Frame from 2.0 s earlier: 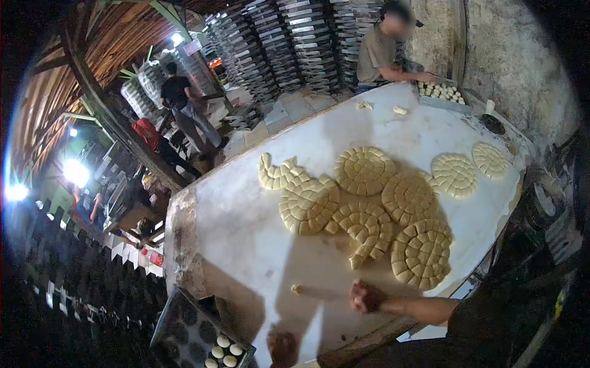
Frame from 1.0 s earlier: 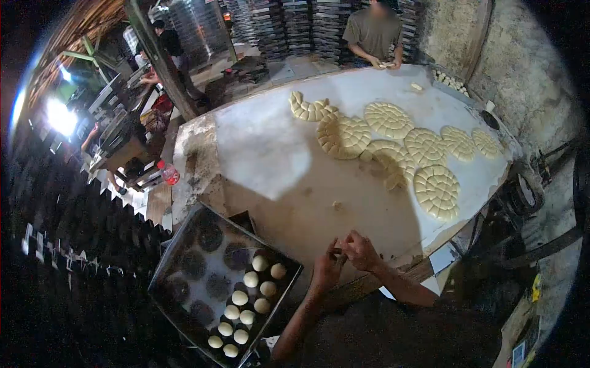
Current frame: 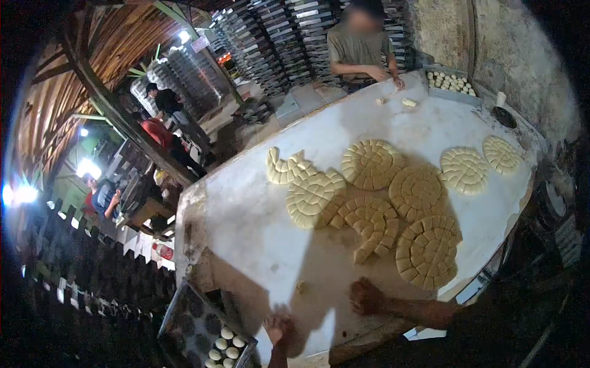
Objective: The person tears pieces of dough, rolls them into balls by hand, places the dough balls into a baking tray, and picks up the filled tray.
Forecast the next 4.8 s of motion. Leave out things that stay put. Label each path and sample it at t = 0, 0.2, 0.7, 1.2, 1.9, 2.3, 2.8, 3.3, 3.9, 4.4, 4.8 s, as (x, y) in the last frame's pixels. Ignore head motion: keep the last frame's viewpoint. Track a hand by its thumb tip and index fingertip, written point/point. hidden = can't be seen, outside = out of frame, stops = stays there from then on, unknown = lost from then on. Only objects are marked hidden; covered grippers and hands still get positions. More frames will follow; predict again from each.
dough ball: (345, 293) (344, 292) (341, 291) (289, 307) (215, 318) stops
dough ball: hidden hidden hidden hidden hidden hidden (323, 288) (266, 341) hidden hidden hidden
dough ball: hidden hidden hidden hidden hidden hidden (326, 300) (314, 313) hidden hidden hidden
left hand: (294, 322)/(287, 316) (305, 317)/(302, 314) (302, 316)/(299, 312) (208, 343)/(205, 335) (299, 322)/(293, 308) (374, 247)/(365, 238) (323, 291)/(314, 278) (262, 340)/(263, 339) (308, 305)/(304, 304) (295, 304)/(292, 302) (277, 305)/(273, 302)
right hand: (352, 308)/(352, 299) (337, 319)/(338, 310) (331, 296)/(333, 293) (256, 336)/(257, 328) (345, 305)/(349, 303) (382, 288)/(385, 286) (376, 287)/(379, 287) (299, 329)/(305, 316) (342, 302)/(345, 292) (334, 292)/(337, 286) (338, 270)/(340, 265)

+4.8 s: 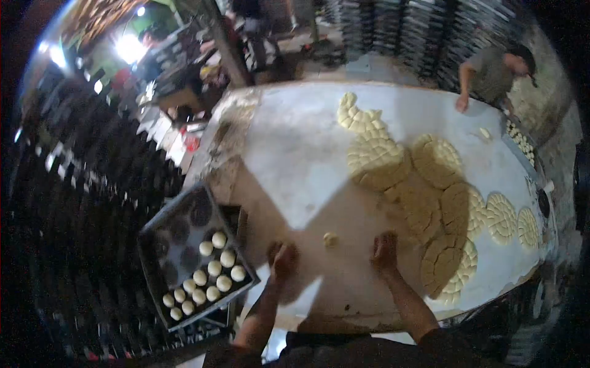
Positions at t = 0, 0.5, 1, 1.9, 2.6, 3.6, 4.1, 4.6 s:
dough ball: hidden (239, 310) (182, 270) stops
dough ball: hidden (359, 273) (194, 262) stops
dough ball: hidden hidden hidden hidden (338, 286) (392, 252) (375, 267) (354, 283)
left hand: (296, 253)/(294, 248) (228, 311)/(230, 295) (179, 273)/(167, 252) (414, 204)/(400, 202) (312, 318)/(310, 298) (303, 270)/(299, 267) (296, 255)/(292, 252) (298, 293)/(301, 287)
right hand: (374, 245)/(379, 241) (344, 271)/(345, 271) (193, 271)/(190, 262) (402, 277)/(405, 277) (334, 285)/(349, 279) (375, 268)/(379, 264) (376, 247)/(379, 245) (354, 275)/(350, 271)

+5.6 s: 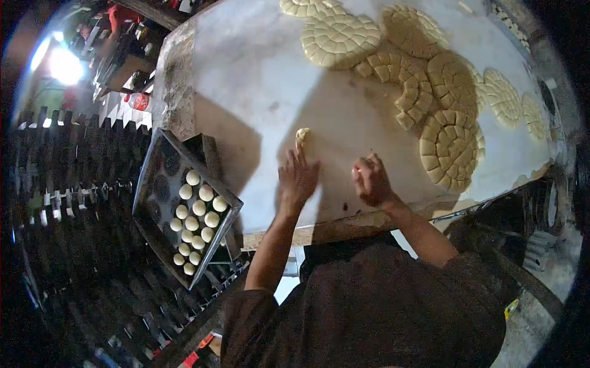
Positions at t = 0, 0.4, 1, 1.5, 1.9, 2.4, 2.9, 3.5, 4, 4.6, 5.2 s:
dough ball: (357, 173) (365, 155) (365, 176) hidden hidden hidden hidden (170, 238) stops
left hand: (317, 164)/(298, 144) (285, 170)/(276, 150) (286, 189)/(282, 181) (306, 162)/(303, 151) (308, 190)/(305, 176) (303, 193)/(299, 185) (295, 209)/(292, 195) (169, 251)/(164, 244) (325, 210)/(322, 193) (398, 97)/(385, 88) (303, 183)/(304, 176)
right hand: (355, 174)/(360, 170) (367, 155)/(369, 149) (369, 178)/(367, 169) (376, 177)/(371, 167) (378, 177)/(376, 167) (362, 180)/(360, 174) (351, 165)/(352, 161) (160, 254)/(152, 249) (343, 162)/(348, 161) (399, 167)/(402, 166) (322, 183)/(330, 179)

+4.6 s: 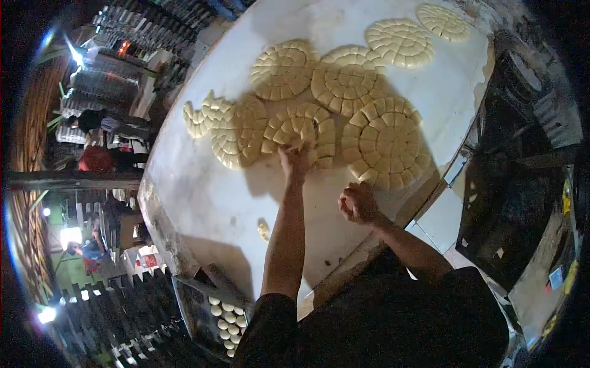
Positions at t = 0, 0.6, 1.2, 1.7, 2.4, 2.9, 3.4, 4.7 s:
dough ball: hidden (283, 259) hidden hidden hidden (203, 303) stops
dough ball: hidden (308, 237) hidden hidden hidden (202, 294) stops
left hand: (304, 144)/(292, 144) (285, 263)/(283, 257) (281, 246)/(269, 248) (264, 253)/(258, 251) (291, 288)/(285, 281) (204, 308)/(194, 303) (288, 241)/(279, 230) (285, 288)/(280, 284)
right hand: (342, 203)/(345, 201) (295, 256)/(302, 248) (306, 220)/(308, 208) (298, 225)/(297, 218) (312, 228)/(316, 223) (195, 312)/(188, 310) (317, 233)/(316, 227) (309, 262)/(312, 252)

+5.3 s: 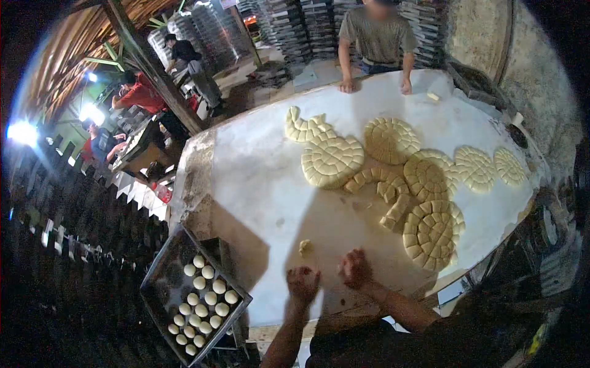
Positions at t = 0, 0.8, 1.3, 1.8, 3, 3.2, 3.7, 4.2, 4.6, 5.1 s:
dough ball: hidden hidden (269, 327) (179, 294) stops
dough ball: hidden hidden hidden hidden (342, 238) (322, 279) hidden hidden hidden hidden
dough ball: hidden hidden hidden hidden hidden (336, 280) hidden hidden hidden (356, 260)
left hand: (318, 277)/(310, 275) (282, 286)/(280, 283) (265, 338)/(262, 323) (174, 299)/(160, 284) (346, 240)/(343, 233) (321, 278)/(323, 273) (293, 316)/(286, 306) (319, 302)/(315, 295) (325, 285)/(320, 278) (308, 282)/(307, 276)
right hand: (341, 274)/(346, 266) (362, 247)/(364, 242) (362, 261)/(364, 258) (183, 299)/(176, 291) (388, 267)/(393, 266) (332, 282)/(337, 275) (364, 296)/(372, 287) (354, 303)/(353, 296) (345, 278)/(345, 274) (341, 261)/(343, 259)

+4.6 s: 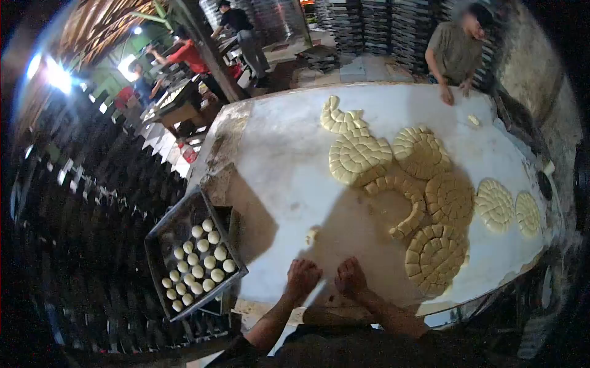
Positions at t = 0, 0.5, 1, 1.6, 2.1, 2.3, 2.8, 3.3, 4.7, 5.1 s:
dough ball: hidden (357, 260) (194, 258) (172, 260) stops
dough piece: hidden hidden hidden hidden (408, 226) (365, 241) (272, 273) hidden hidden hidden
dough piece: hidden hidden hidden hidden hidden hidden (326, 279) (348, 256) hidden hidden
left hand: (319, 277)/(317, 269) (304, 269)/(305, 263) (162, 268)/(161, 262) (272, 295)/(269, 281) (417, 233)/(404, 221) (377, 246)/(367, 240) (277, 274)/(276, 270) (310, 256)/(300, 253) (349, 268)/(353, 259) (305, 277)/(303, 265)
right hand: (340, 275)/(341, 271) (341, 258)/(343, 256) (175, 264)/(172, 251) (306, 248)/(309, 249) (388, 277)/(392, 279) (386, 277)/(390, 279) (320, 282)/(329, 274) (345, 253)/(351, 253) (359, 256)/(364, 258) (308, 280)/(319, 279)

